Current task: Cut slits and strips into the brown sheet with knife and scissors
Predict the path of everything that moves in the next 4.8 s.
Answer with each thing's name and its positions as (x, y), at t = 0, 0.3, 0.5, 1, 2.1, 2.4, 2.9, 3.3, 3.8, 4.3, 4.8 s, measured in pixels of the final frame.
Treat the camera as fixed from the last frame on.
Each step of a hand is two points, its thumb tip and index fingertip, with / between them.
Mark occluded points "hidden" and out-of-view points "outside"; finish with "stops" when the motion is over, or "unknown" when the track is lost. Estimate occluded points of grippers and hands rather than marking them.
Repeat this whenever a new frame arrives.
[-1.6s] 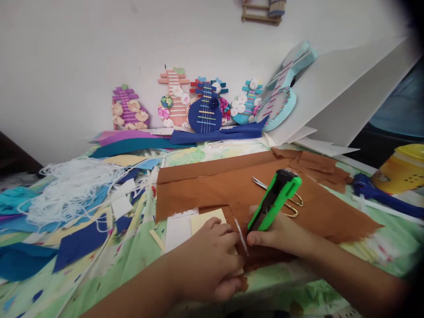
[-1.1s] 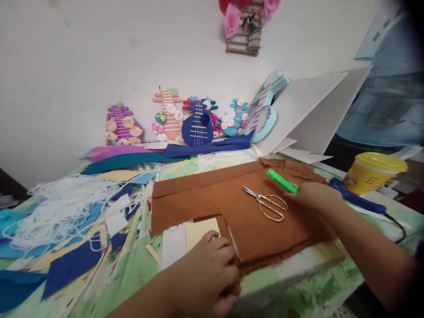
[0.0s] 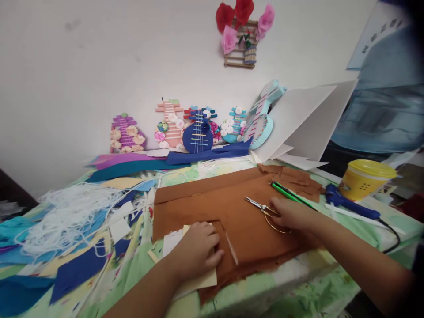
gold-handled scissors: (266, 211) (269, 212) (273, 208) (219, 229) (247, 227) (266, 213) (231, 228) (226, 233) (224, 235) (216, 239) (216, 242)
left hand: (222, 253)/(214, 253) (222, 257)/(220, 246) (222, 256)/(220, 245) (237, 248)/(242, 245) unknown
right hand: (273, 215)/(276, 214) (277, 218)/(282, 221) (282, 214)/(288, 217) (231, 258)/(222, 240) (246, 254)/(236, 251) (267, 182)/(252, 190) (236, 188)/(229, 202) (228, 194)/(227, 208) (233, 194)/(230, 208) (253, 211)/(238, 214) (255, 226)/(239, 223)

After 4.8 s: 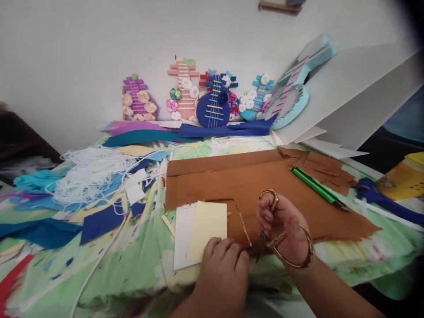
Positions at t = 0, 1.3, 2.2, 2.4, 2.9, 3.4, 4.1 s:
gold-handled scissors: (272, 241) (274, 247) (276, 240) (275, 233) (272, 229) (314, 226) (273, 218)
left hand: (244, 260)/(251, 258) (244, 254)/(249, 253) (243, 258)/(247, 259) (243, 260)/(248, 260) (243, 260)/(248, 263) (247, 270)/(254, 266) (251, 273)/(251, 261)
right hand: (290, 216)/(263, 208) (290, 232)/(271, 230) (298, 207)/(274, 218) (291, 191)/(274, 209) (278, 189)/(269, 205) (293, 213)/(289, 215) (260, 214)/(273, 213)

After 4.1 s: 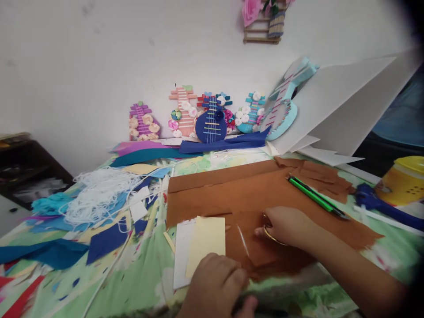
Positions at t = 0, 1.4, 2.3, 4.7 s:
gold-handled scissors: (269, 230) hidden (258, 183) hidden
pale yellow card: (207, 245) (180, 260) (182, 268) (148, 267)
left hand: (245, 286)/(246, 274) (252, 273)/(238, 232) (249, 262)/(233, 227) (172, 231)/(169, 233)
right hand: (257, 226)/(271, 224) (227, 190)/(228, 185) (196, 196)/(200, 181) unknown

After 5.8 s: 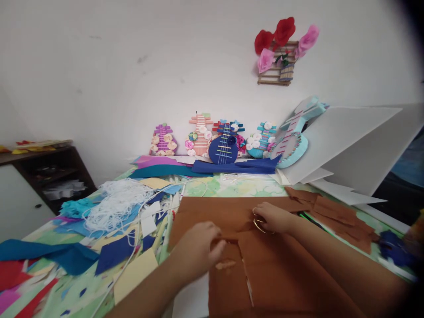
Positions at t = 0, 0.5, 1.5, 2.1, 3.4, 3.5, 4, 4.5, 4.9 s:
gold-handled scissors: (262, 223) (292, 229) hidden (281, 262) (231, 208) (230, 208) (247, 202) (275, 243) (258, 240)
large brown fabric sheet: (272, 247) (265, 239) (271, 239) stops
small brown fabric piece: (229, 276) (229, 276) (225, 255) (229, 278) (228, 272) (226, 270) (227, 249) (225, 223) (221, 215)
left hand: (221, 242)/(220, 242) (217, 200)/(215, 196) (245, 289)/(240, 274) outside (235, 303)/(236, 305) (240, 308)/(238, 299) (222, 271)/(235, 252) (213, 214)/(220, 196) (217, 194)/(216, 187)
right hand: (260, 223)/(260, 223) (291, 239)/(285, 234) unknown

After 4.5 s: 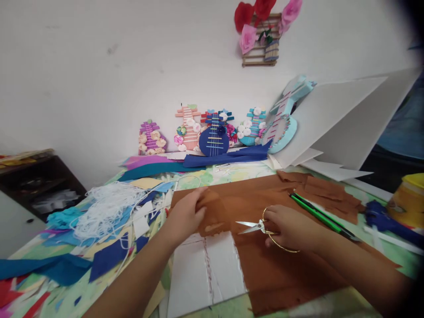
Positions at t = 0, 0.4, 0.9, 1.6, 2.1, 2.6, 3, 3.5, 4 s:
gold-handled scissors: (265, 227) (250, 226) (246, 222) (246, 225) (248, 226) (248, 225) (247, 229) (236, 230) (233, 230)
left hand: (202, 207)/(208, 188) (207, 186)/(206, 179) (209, 191)/(208, 186) (207, 191)/(207, 183) (206, 189)/(205, 184) (205, 189)/(204, 184) (203, 189)/(202, 184) stops
right hand: (267, 242)/(271, 229) (250, 243)/(253, 227) (248, 234)/(249, 227) (245, 238)/(251, 229) (247, 238)/(253, 229) (248, 238)/(254, 227) (246, 240)/(253, 234) (236, 243)/(240, 234) (231, 243)/(237, 232)

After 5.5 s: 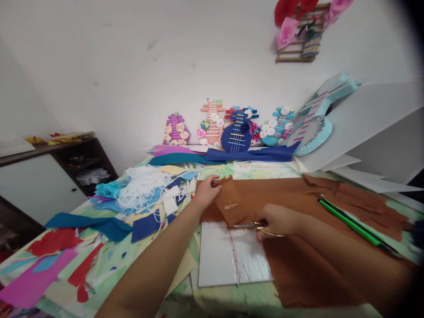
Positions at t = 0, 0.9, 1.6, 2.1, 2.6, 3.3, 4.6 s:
gold-handled scissors: (258, 227) (303, 212) (391, 192) (288, 215) (285, 215) (303, 206) (309, 209)
pale yellow card: (181, 269) (181, 269) (181, 269) hidden hidden (176, 268) (286, 247)
small brown fabric piece: (232, 203) (261, 224) (350, 195) stops
left hand: (221, 180)/(220, 177) (263, 194)/(251, 184) (236, 225)/(236, 219) (247, 202)/(235, 190) (240, 197)/(231, 187) (179, 248)/(168, 220) (282, 314)/(279, 296)
right hand: (257, 239)/(264, 233) (279, 214)/(286, 209) (373, 189)/(380, 203) (284, 230)/(284, 216) (280, 229)/(278, 211) (296, 211)/(309, 213) (282, 257)/(271, 219)

